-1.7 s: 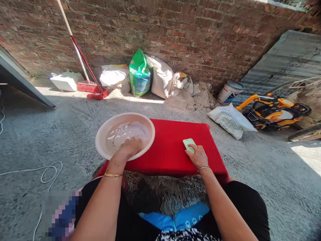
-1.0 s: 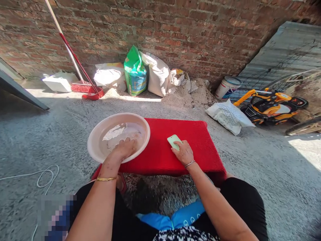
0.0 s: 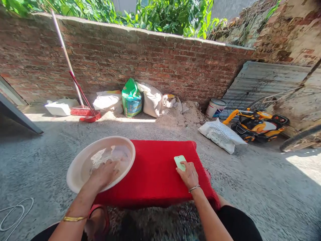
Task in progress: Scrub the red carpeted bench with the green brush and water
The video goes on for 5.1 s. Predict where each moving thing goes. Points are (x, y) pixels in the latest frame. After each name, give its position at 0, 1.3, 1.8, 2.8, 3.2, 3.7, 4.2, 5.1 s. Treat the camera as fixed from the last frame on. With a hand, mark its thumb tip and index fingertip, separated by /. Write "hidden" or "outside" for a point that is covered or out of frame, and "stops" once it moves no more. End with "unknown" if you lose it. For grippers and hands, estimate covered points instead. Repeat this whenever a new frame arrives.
light green scrub brush: (181, 163) (153, 163) (150, 147) (143, 146) (170, 146) (172, 147) (144, 145) (175, 142)
left hand: (116, 170)/(119, 163) (156, 167)/(149, 157) (153, 150)/(150, 146) (148, 148)/(144, 146) (174, 152)/(171, 146) (176, 153)/(172, 147) (150, 147)/(146, 145) (180, 147)/(176, 142)
right hand: (178, 168)/(180, 163) (183, 179)/(180, 179) (181, 180)/(179, 179) (182, 180)/(179, 179) (182, 180)/(180, 178) (182, 180)/(180, 179) stops

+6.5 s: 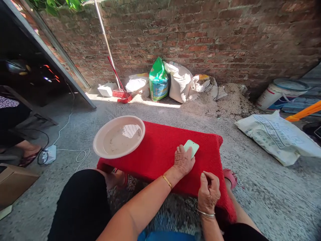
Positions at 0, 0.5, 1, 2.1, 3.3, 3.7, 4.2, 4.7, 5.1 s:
light green scrub brush: (190, 149) (161, 135) (166, 141) (188, 158) (161, 158) (154, 159) (172, 169) (168, 153) (158, 141)
left hand: (193, 158)/(190, 148) (166, 140)/(161, 134) (170, 147)/(166, 140) (190, 165)/(187, 155) (163, 168)/(161, 157) (156, 169)/(155, 158) (172, 179)/(171, 166) (170, 160)/(167, 150) (162, 145)/(157, 139)
right hand: (203, 175)/(203, 174) (203, 175)/(202, 173) (202, 175)/(201, 174) (199, 175)/(199, 174) (197, 174)/(197, 174) stops

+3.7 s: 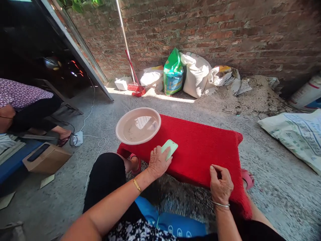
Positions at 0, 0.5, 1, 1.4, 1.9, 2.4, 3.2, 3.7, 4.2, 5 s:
light green scrub brush: (169, 149) (186, 160) (182, 145) (172, 133) (172, 141) (191, 156) (189, 163) (184, 170) (148, 156) (169, 154)
left hand: (170, 158)/(169, 148) (186, 169)/(185, 157) (184, 151)/(181, 142) (177, 137)/(171, 131) (176, 148)/(172, 139) (193, 168)/(191, 155) (191, 175)/(189, 161) (185, 183)/(185, 167) (151, 163)/(148, 153) (171, 164)/(169, 153)

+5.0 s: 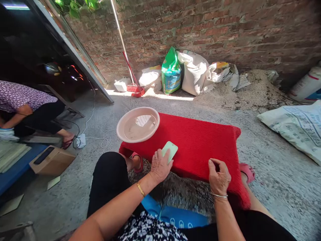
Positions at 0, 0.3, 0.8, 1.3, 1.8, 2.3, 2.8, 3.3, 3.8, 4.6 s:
light green scrub brush: (169, 151) (170, 139) (197, 142) (199, 142) (179, 178) (174, 168) (190, 156) (185, 156) (199, 167) (202, 150)
left hand: (171, 160)/(169, 149) (173, 146)/(170, 137) (200, 151)/(196, 140) (201, 150)/(198, 140) (174, 185)/(180, 179) (169, 158)/(174, 152) (167, 147)/(169, 139) stops
right hand: (210, 161)/(211, 161) (210, 161)/(210, 160) (212, 161)/(211, 160) (217, 162)/(216, 161) (186, 175)/(189, 161) (170, 171)/(175, 161) (186, 161)/(190, 153) (181, 161)/(186, 153) (195, 170)/(201, 163) (197, 155)/(202, 149)

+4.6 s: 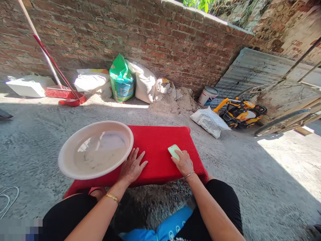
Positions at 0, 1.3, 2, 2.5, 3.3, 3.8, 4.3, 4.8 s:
light green scrub brush: (176, 152) (163, 145) (164, 140) (171, 138) (167, 135) (184, 135) (183, 133) (157, 132)
right hand: (173, 158)/(175, 151) (160, 149)/(162, 143) (162, 145)/(164, 140) (169, 142)/(171, 138) (165, 139)/(167, 134) (181, 138)/(185, 135) (180, 136)/(183, 133) (156, 137)/(157, 132)

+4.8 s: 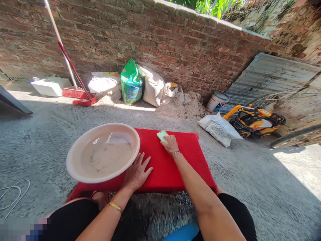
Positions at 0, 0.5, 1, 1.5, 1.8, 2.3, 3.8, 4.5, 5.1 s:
light green scrub brush: (164, 137) (187, 139) (176, 149) (162, 153) (181, 154) (180, 154) (173, 156) (187, 157) (181, 161)
right hand: (162, 142)/(164, 137) (184, 141)/(187, 138) (172, 154)/(175, 149) (159, 159)/(162, 152) (176, 158)/(180, 153) (175, 158)/(179, 153) (169, 161)/(173, 156) (182, 161)/(186, 157) (176, 167)/(179, 162)

